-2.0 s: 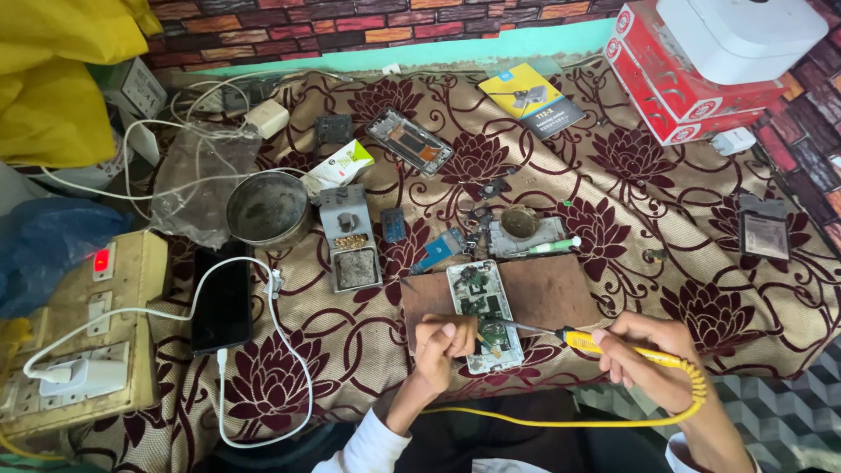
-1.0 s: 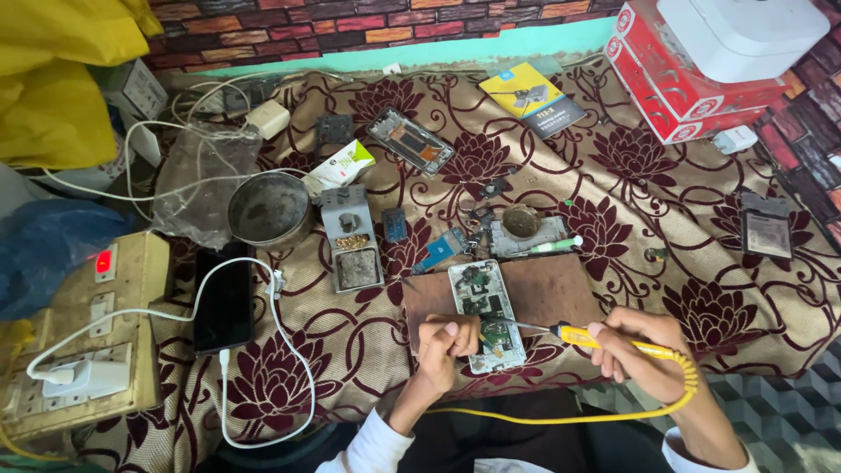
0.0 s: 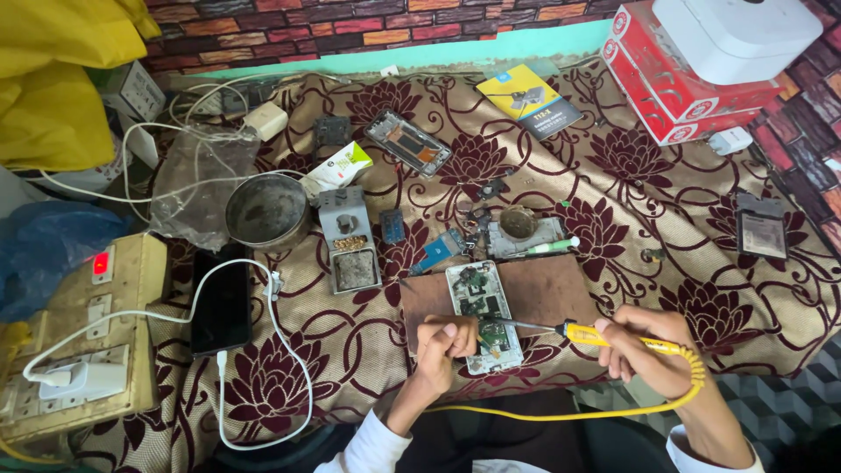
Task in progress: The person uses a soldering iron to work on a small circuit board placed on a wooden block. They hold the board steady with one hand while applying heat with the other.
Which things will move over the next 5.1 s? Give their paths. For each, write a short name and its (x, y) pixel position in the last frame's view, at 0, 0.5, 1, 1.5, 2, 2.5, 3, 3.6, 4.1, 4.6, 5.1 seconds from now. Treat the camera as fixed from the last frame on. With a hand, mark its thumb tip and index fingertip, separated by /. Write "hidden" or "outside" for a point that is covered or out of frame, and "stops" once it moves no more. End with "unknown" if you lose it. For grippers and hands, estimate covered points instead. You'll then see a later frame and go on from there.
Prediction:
left hand: (450, 326)/(447, 350) (451, 326)/(447, 352) (452, 328)/(448, 351) (451, 328)/(447, 351) (450, 324)/(445, 349) (452, 326)/(447, 350) (451, 325)/(447, 349) (452, 325)/(447, 349) (437, 316)/(438, 345) (439, 319)/(441, 345) (432, 314)/(434, 341)
right hand: (602, 328)/(612, 350) (600, 333)/(607, 352) (597, 340)/(599, 351) (597, 324)/(606, 344) (594, 331)/(601, 346) (598, 322)/(602, 334) (596, 325)/(602, 339) stops

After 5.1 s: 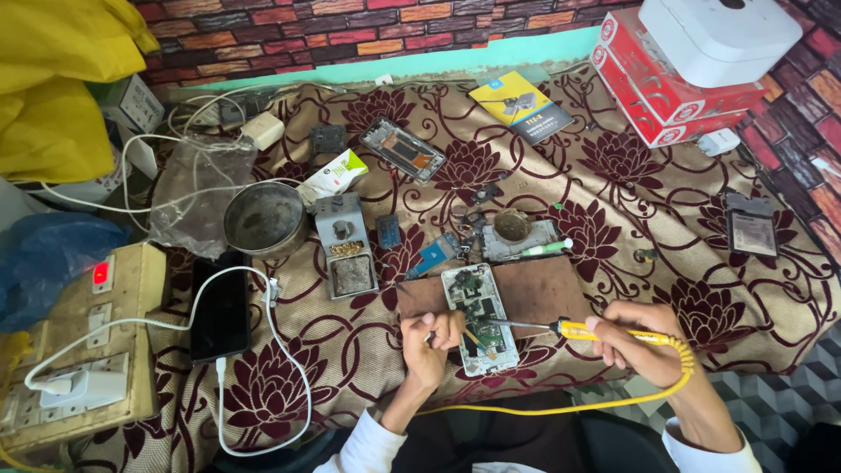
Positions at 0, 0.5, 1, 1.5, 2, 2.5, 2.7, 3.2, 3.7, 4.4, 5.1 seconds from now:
yellow soldering iron: (585, 330) (584, 330) (582, 330) (588, 334) (577, 331) stops
right hand: (591, 323)/(598, 343) (591, 325)/(598, 343) (588, 322)/(597, 341) (597, 326)/(603, 343) (584, 325)/(587, 338) (577, 333)/(578, 341) (578, 331)/(579, 339) (587, 329)/(587, 339) (582, 332)/(582, 339) stops

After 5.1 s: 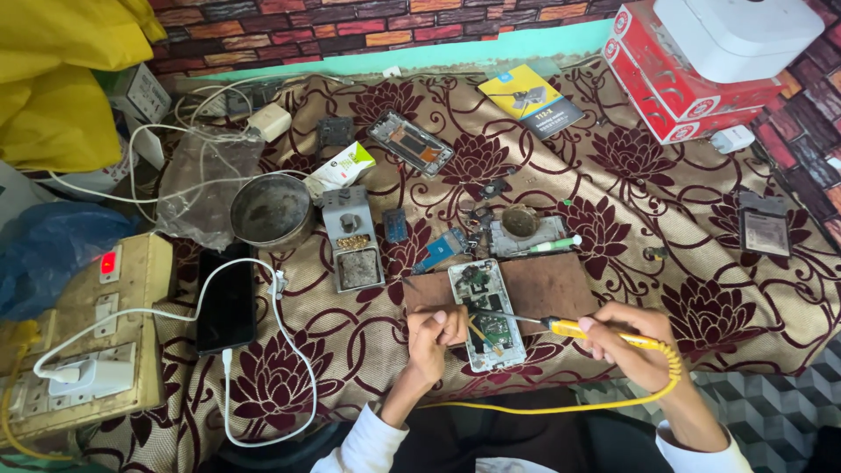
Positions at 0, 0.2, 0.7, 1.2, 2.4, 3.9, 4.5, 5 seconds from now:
yellow soldering iron: (576, 328) (582, 323) (599, 336) (593, 333) (593, 330) (581, 328) (573, 328) (574, 328)
right hand: (585, 327)/(587, 336) (591, 322)/(591, 330) (611, 331)/(617, 344) (605, 331)/(608, 341) (605, 322)/(610, 340) (591, 320)/(596, 337) (582, 324)/(585, 337) (583, 324)/(587, 337)

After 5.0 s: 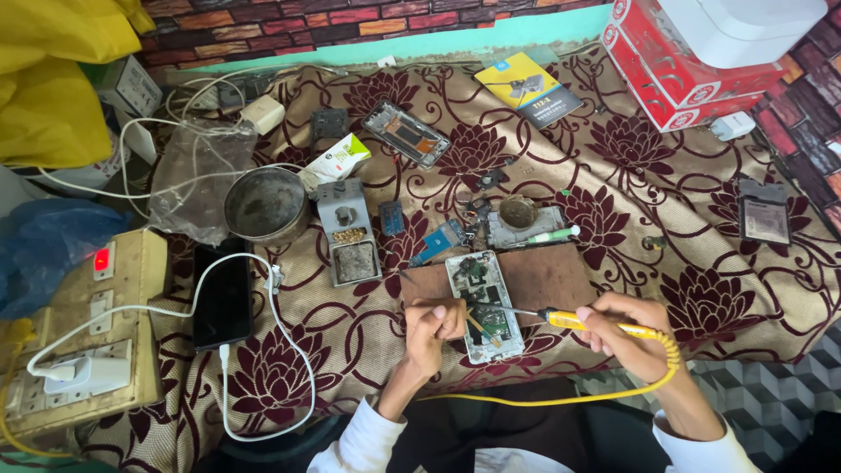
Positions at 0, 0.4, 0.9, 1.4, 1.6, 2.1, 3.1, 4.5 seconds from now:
yellow soldering iron: (573, 321) (573, 321) (575, 320) (573, 320) (578, 319) (596, 316) (591, 325) (588, 323)
right hand: (583, 317)/(587, 329) (583, 317)/(585, 329) (584, 315)/(588, 330) (583, 316)/(586, 329) (587, 315)/(590, 328) (607, 312)/(609, 324) (602, 319)/(608, 335) (600, 314)/(601, 336)

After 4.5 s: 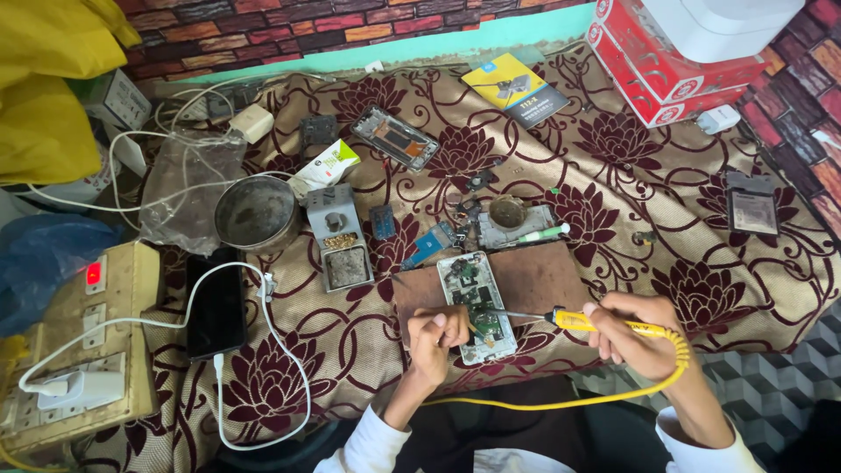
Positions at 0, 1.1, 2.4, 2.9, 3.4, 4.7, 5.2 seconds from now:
left hand: (439, 316)/(440, 342) (442, 316)/(441, 341) (443, 315)/(441, 340) (423, 310)/(428, 337) (434, 314)/(433, 340) stops
right hand: (590, 312)/(592, 334) (591, 310)/(595, 331) (586, 309)/(587, 326) (595, 306)/(595, 322) (577, 309)/(577, 324) (585, 306)/(582, 315) (596, 302)/(594, 312)

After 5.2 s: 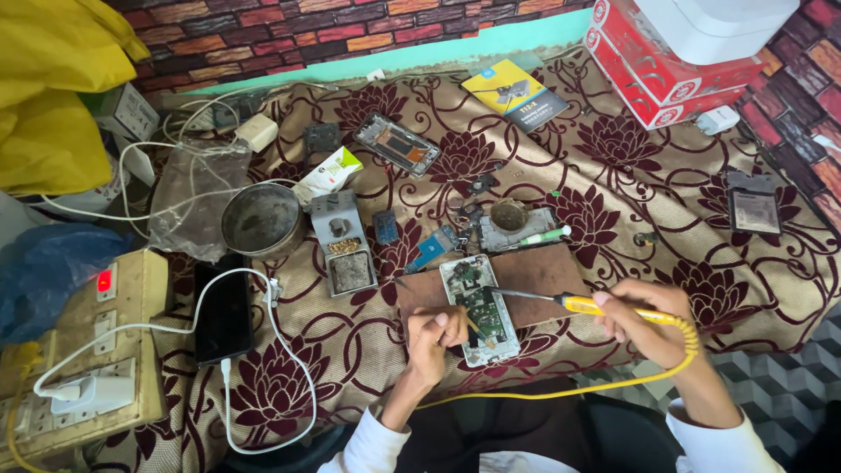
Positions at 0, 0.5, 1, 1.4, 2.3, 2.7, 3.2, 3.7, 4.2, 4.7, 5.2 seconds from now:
yellow soldering iron: (589, 306) (584, 307) (589, 309) (588, 312) (566, 308) stops
right hand: (600, 301)/(598, 311) (592, 304)/(594, 315) (600, 303)/(602, 317) (596, 309)/(599, 322) (560, 307)/(576, 315) (561, 303)/(577, 314) (569, 298)/(578, 308) (574, 294)/(587, 307) (574, 296)/(592, 308) (569, 305)/(584, 313) (569, 301)/(591, 313)

